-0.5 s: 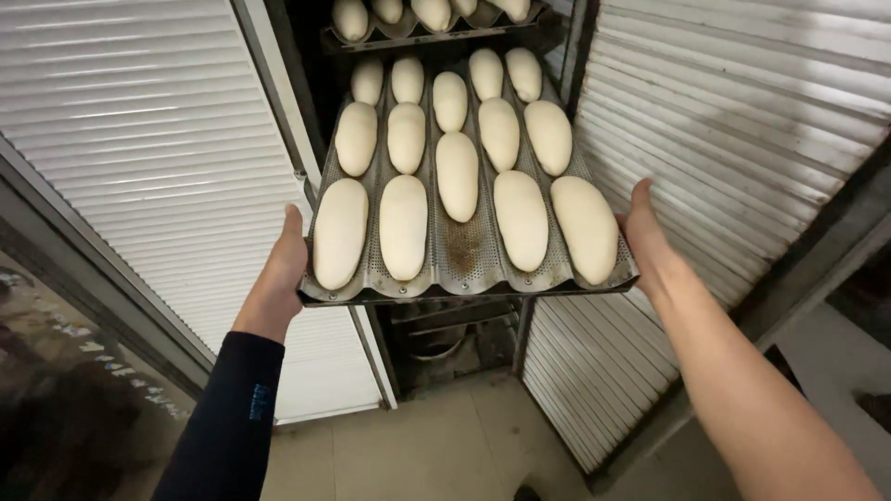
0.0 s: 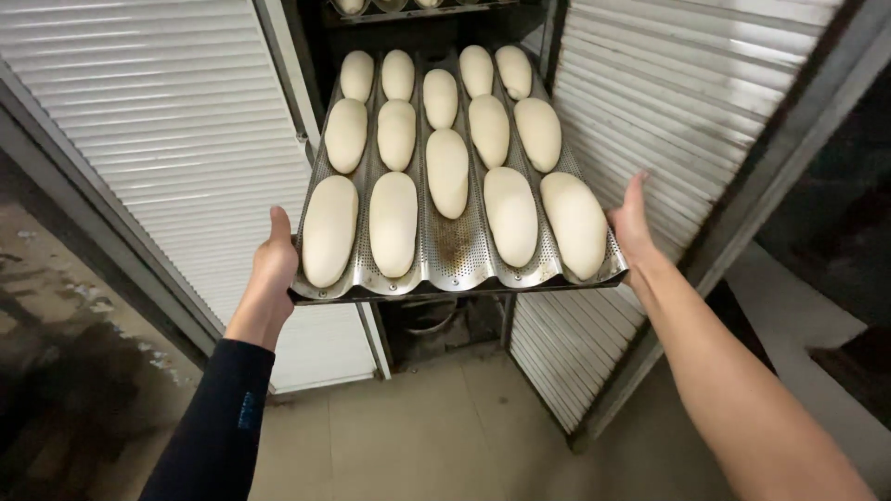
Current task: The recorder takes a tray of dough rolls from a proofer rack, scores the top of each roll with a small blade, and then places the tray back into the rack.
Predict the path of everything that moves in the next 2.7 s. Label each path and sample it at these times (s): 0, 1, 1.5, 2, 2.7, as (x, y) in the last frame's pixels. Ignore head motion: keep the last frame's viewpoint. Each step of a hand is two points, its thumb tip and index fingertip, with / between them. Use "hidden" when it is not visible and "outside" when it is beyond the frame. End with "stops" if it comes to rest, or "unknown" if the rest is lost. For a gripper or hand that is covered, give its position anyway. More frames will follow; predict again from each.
perforated metal tray of dough rolls: (445, 156) (108, 466) outside outside outside
left hand: (277, 208)/(315, 239) outside outside outside outside
right hand: (643, 173)/(574, 215) (445, 390)/(373, 429) outside outside outside

